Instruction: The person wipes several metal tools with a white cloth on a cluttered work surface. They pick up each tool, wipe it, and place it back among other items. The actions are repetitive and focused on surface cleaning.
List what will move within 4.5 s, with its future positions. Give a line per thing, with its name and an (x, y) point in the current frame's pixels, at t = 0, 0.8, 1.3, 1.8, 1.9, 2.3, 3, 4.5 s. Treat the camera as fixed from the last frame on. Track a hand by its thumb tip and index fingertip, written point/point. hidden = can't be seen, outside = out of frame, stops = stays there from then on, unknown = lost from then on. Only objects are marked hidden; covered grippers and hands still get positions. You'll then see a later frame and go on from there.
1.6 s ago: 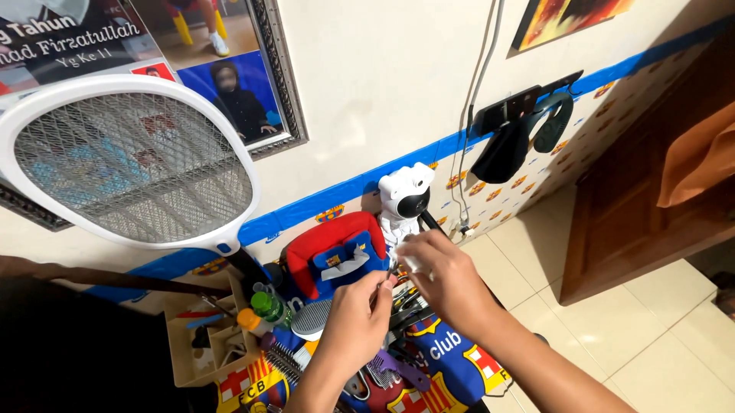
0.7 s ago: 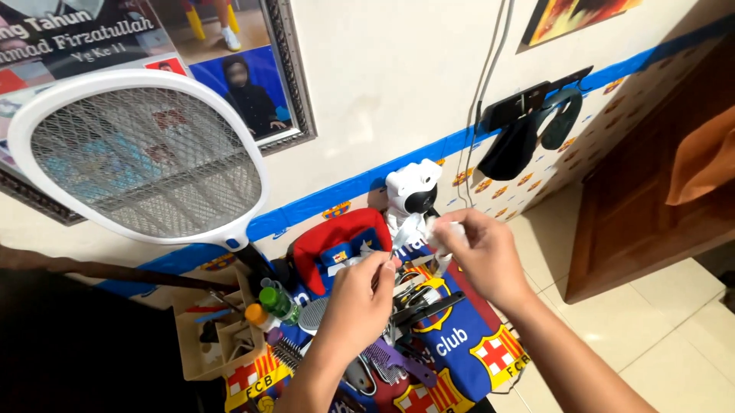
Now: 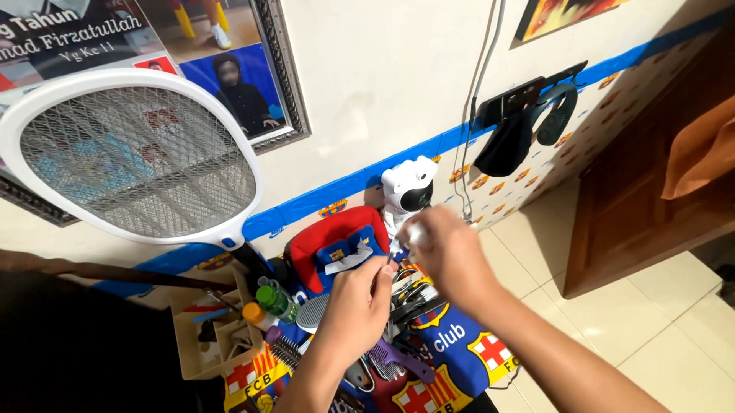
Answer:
crumpled white cloth: (413, 235) (400, 235) (441, 205) (395, 239) (401, 229) (406, 218) (397, 234) (408, 214)
slim flat metal tool: (394, 251) (384, 251) (396, 238) (381, 248) (385, 233) (385, 237) stops
left hand: (387, 273)/(394, 275) (377, 273)/(385, 272) (382, 269)/(390, 272) (380, 264)/(384, 265) (378, 265)/(387, 263) (379, 261)/(387, 262) (375, 264)/(383, 265) (373, 272)/(381, 271)
right hand: (412, 246)/(411, 228) (405, 246)/(399, 227) (439, 207)/(434, 203) (392, 249)/(390, 238) (401, 235)/(396, 228) (399, 219)/(402, 213) (388, 240)/(394, 228) (402, 216)/(409, 207)

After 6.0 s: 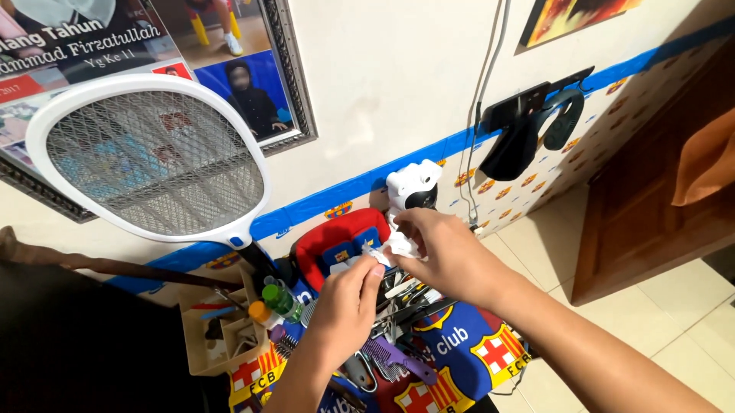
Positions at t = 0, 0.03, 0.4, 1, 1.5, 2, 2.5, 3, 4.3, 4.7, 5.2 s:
crumpled white cloth: (397, 245) (397, 244) (401, 237) (416, 227) (399, 249) (412, 230) (399, 247) (422, 223) (399, 255) (399, 243) (427, 242)
slim flat metal tool: (381, 257) (381, 257) (385, 255) (389, 250) (383, 264) (389, 253) (383, 264) (392, 251) (356, 246) stops
left hand: (378, 272)/(381, 275) (377, 272)/(381, 274) (378, 273)/(381, 275) (377, 273)/(379, 273) (378, 278)/(380, 280) (377, 276)/(380, 276) (377, 275)/(381, 277) (378, 274)/(380, 277) (360, 239)/(378, 247) (363, 234)/(378, 235) (337, 233)/(360, 254)
right hand: (392, 256)/(399, 230) (395, 253)/(398, 226) (399, 251)/(396, 225) (409, 236)/(396, 228) (396, 267)/(399, 235) (407, 242)/(398, 227) (392, 265)/(403, 231) (408, 224)/(407, 216) (394, 264)/(395, 271) (392, 254)/(405, 258) (421, 253)/(407, 229)

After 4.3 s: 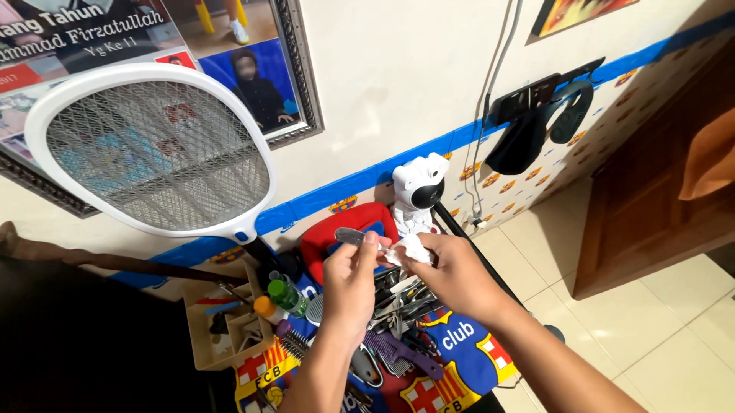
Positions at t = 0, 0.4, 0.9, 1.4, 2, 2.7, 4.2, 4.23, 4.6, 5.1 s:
crumpled white cloth: (411, 250) (410, 239) (441, 238) (415, 234) (450, 244) (451, 254) (425, 244) (428, 244) (450, 259) (481, 267)
slim flat metal tool: (367, 241) (368, 236) (367, 237) (361, 240) (368, 234) (382, 245) (387, 237) (386, 236) (380, 238) (387, 268)
left hand: (371, 234)/(389, 242) (375, 229)/(389, 230) (349, 228)/(372, 250) (360, 233)/(383, 246) (339, 212)/(358, 216) (363, 240)/(363, 226) (386, 240)/(389, 225) (382, 238)/(385, 223) (361, 232)/(364, 221) (361, 265)/(357, 261)
right hand: (406, 260)/(407, 267) (403, 249)/(417, 254) (433, 249)/(419, 224) (404, 247)/(427, 234) (435, 249)/(419, 219) (439, 254)/(430, 243) (412, 249)/(435, 241) (414, 249)/(435, 239) (434, 269)/(424, 238) (470, 269)/(457, 255)

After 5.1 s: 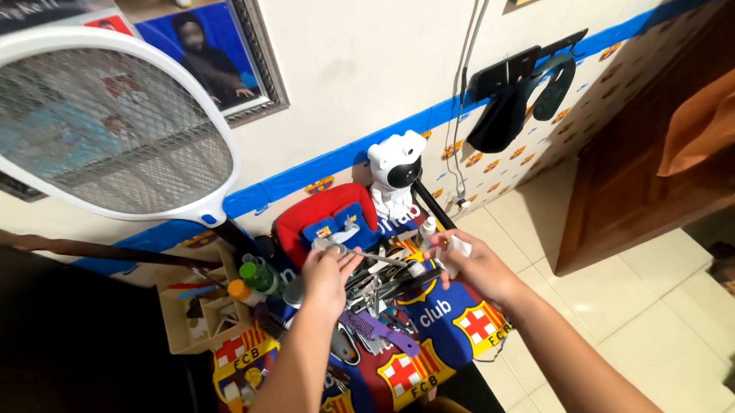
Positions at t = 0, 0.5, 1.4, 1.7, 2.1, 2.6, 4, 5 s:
crumpled white cloth: (452, 251) (450, 265) (350, 318) (369, 305) (371, 314) stops
slim flat metal tool: (362, 254) (366, 277) hidden hidden hidden hidden hidden hidden
silver nail clipper: hidden hidden hidden (290, 369) (320, 304) (352, 239) (387, 237) (361, 244)
small white spray bottle: (428, 231) (428, 231) (428, 231) (428, 231) (433, 234) (445, 207) (415, 217) (433, 228)
left hand: (334, 251)/(331, 246) (346, 273)/(348, 278) (314, 398)/(289, 385) (291, 384)/(282, 382) (323, 320)/(319, 317) (352, 257)/(359, 255) (390, 246)/(394, 244) (358, 262)/(366, 257)
right hand: (442, 253)/(430, 239) (435, 266)/(430, 262) (353, 317)/(342, 307) (373, 311)/(375, 297) (423, 249)/(455, 230) (443, 213)/(435, 208) (416, 236)/(408, 201) (429, 233)/(440, 224)

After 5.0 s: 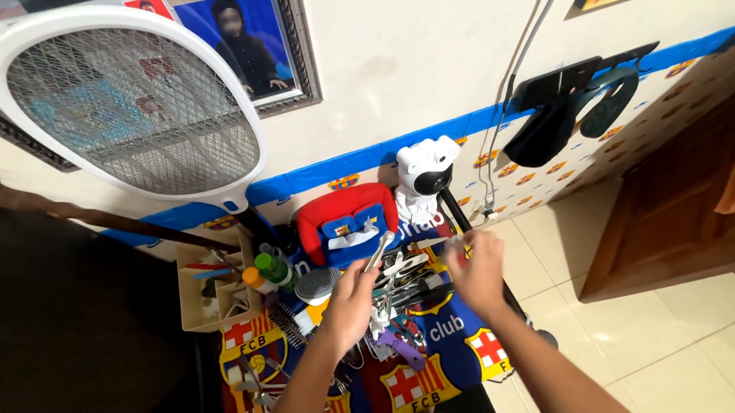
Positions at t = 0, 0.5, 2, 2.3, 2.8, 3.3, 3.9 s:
crumpled white cloth: (380, 318) (384, 295) (361, 264) (364, 269) (385, 233) (365, 287) (384, 252)
silver nail clipper: (378, 252) (366, 258) hidden hidden (376, 256) (368, 238) (378, 262)
left hand: (373, 271)/(381, 266) (360, 276)/(368, 270) (362, 261)/(383, 252) (356, 261)/(373, 244) (363, 260)/(377, 276) (362, 263)/(382, 250) (375, 265)/(402, 247)
right hand: (450, 248)/(463, 241) (393, 303)/(389, 294) (374, 282)/(362, 262) (378, 290)/(370, 273) (391, 253)/(387, 235) (375, 310)/(369, 297) (393, 275)/(392, 262)

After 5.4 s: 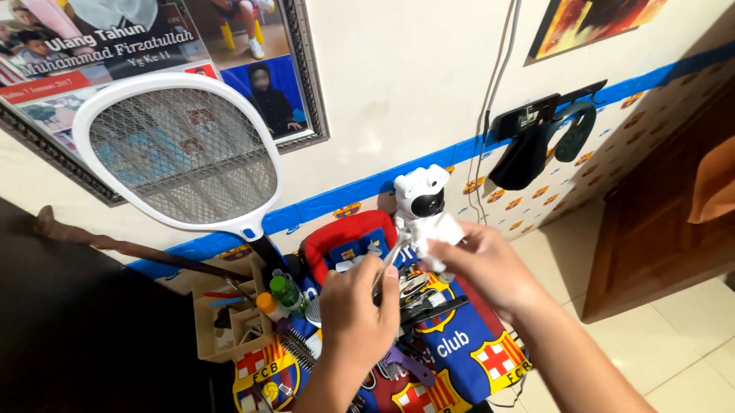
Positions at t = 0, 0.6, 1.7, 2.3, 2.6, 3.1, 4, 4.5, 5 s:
crumpled white cloth: (436, 237) (446, 228) (405, 226) (400, 238) (404, 233) (392, 243) (396, 211) (385, 222) (375, 254)
silver nail clipper: (390, 259) (387, 247) (394, 247) (388, 242) (387, 255) (383, 251) (383, 258) (380, 256) (376, 231)
left hand: (392, 269)/(388, 284) (387, 264)/(383, 281) (391, 268)/(383, 280) (362, 260)/(367, 254) (370, 256)/(380, 280) (372, 282)/(377, 293) (374, 280)/(380, 288) (370, 271)/(380, 273) (371, 278)/(379, 283)
right hand: (432, 248)/(424, 238) (445, 234)/(440, 224) (396, 239)/(392, 227) (391, 251)/(381, 249) (391, 250)/(380, 245) (386, 271)/(380, 251) (390, 228)/(394, 222) (380, 237)/(387, 234) (384, 231)/(392, 229)

